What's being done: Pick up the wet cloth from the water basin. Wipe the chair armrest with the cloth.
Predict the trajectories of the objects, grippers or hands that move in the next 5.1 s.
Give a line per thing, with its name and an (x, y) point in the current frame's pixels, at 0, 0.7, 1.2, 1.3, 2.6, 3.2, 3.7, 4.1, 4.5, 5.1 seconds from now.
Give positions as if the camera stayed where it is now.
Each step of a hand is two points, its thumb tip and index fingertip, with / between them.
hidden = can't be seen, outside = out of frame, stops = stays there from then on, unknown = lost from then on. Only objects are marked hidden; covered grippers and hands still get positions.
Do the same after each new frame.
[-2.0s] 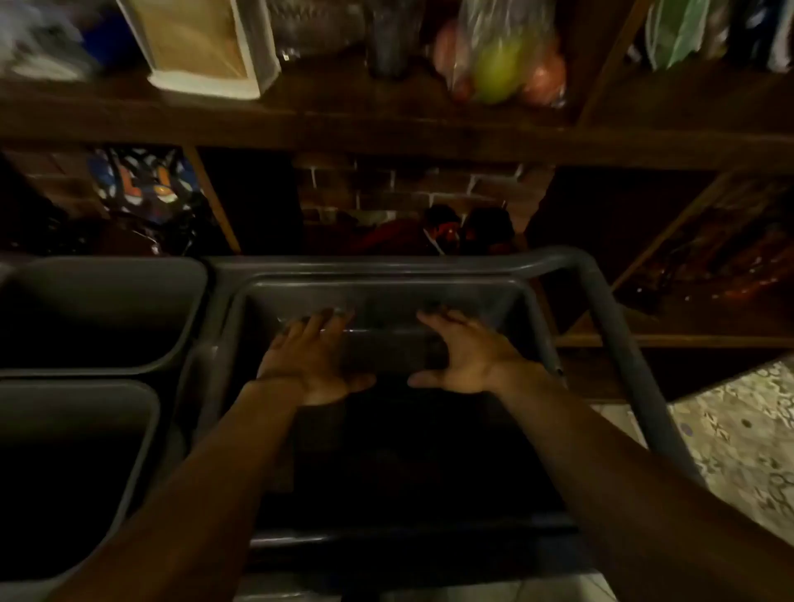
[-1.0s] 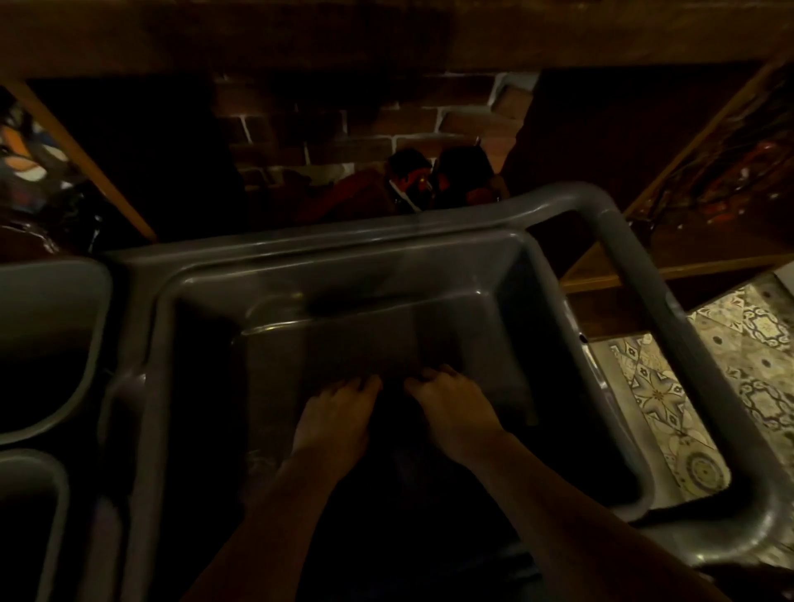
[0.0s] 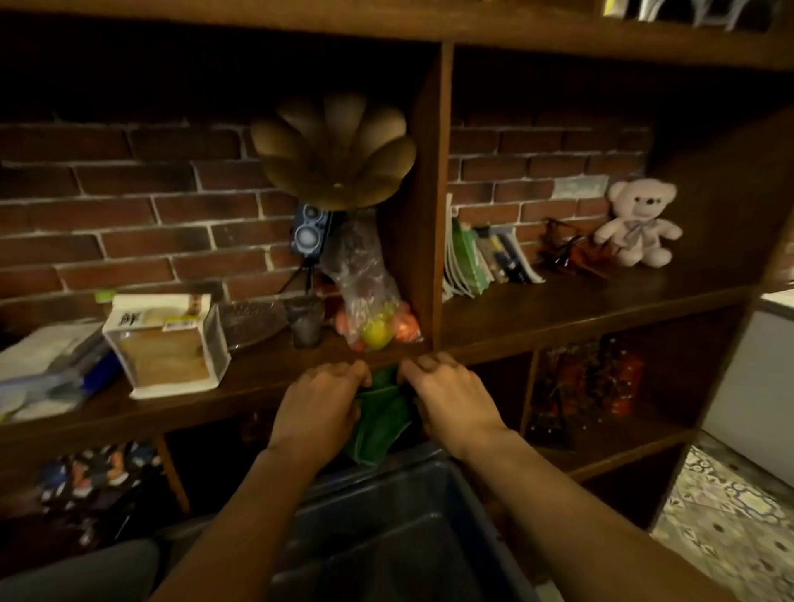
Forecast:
green cloth: (380, 415) (745, 339) outside outside outside outside outside outside outside outside
left hand: (356, 404)/(367, 379) (717, 307)/(750, 280) outside outside outside outside outside outside outside outside
right hand: (425, 407)/(403, 373) outside outside outside outside outside outside outside outside outside

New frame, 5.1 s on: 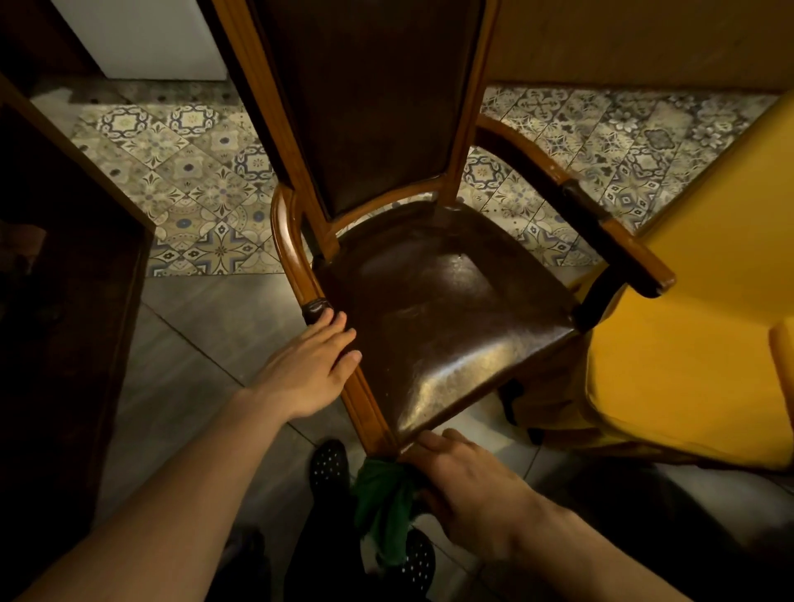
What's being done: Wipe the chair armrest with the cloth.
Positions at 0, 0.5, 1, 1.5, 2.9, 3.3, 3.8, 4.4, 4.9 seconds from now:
green cloth: (388, 503) (452, 276) (540, 80) (591, 142) (553, 114) (646, 175) (625, 224) (661, 275) (743, 235)
left hand: (359, 349)/(360, 322) (450, 295)/(451, 251) (525, 109)/(551, 50) (585, 157)/(589, 128) (543, 106)/(549, 79) (596, 150)/(609, 127) (622, 202)/(620, 187) (618, 213)/(619, 190) (732, 187)/(719, 151)
right hand: (414, 485)/(387, 451) (463, 300)/(462, 252) (550, 111)/(557, 60) (609, 154)/(600, 131) (575, 132)/(562, 105) (670, 183)/(663, 172) (627, 250)/(625, 213) (686, 303)/(671, 272) (752, 240)/(740, 226)

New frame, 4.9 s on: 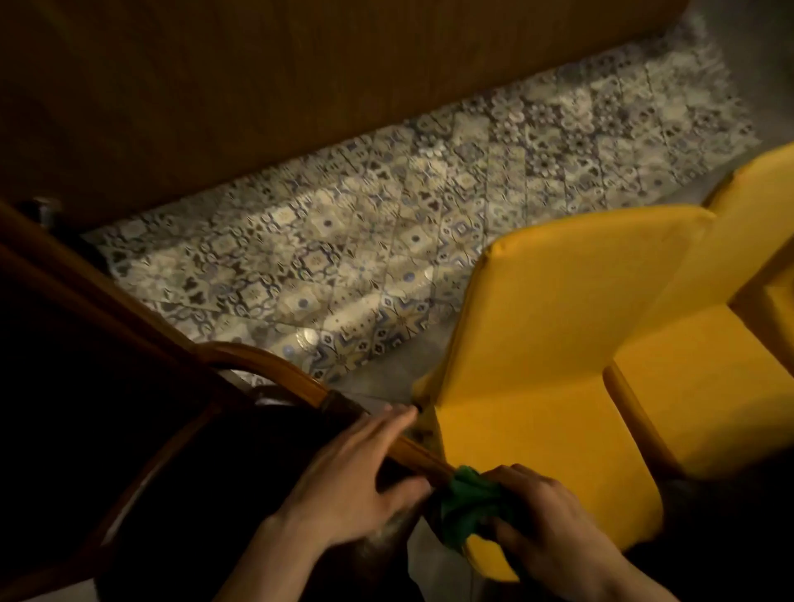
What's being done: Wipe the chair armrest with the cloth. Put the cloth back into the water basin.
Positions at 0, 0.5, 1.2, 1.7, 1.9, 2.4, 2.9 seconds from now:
green cloth: (473, 506) (167, 459) hidden hidden hidden hidden hidden
left hand: (429, 483)/(417, 399) (136, 486)/(106, 424) unknown
right hand: (480, 520)/(470, 482) (237, 506)/(182, 419) unknown

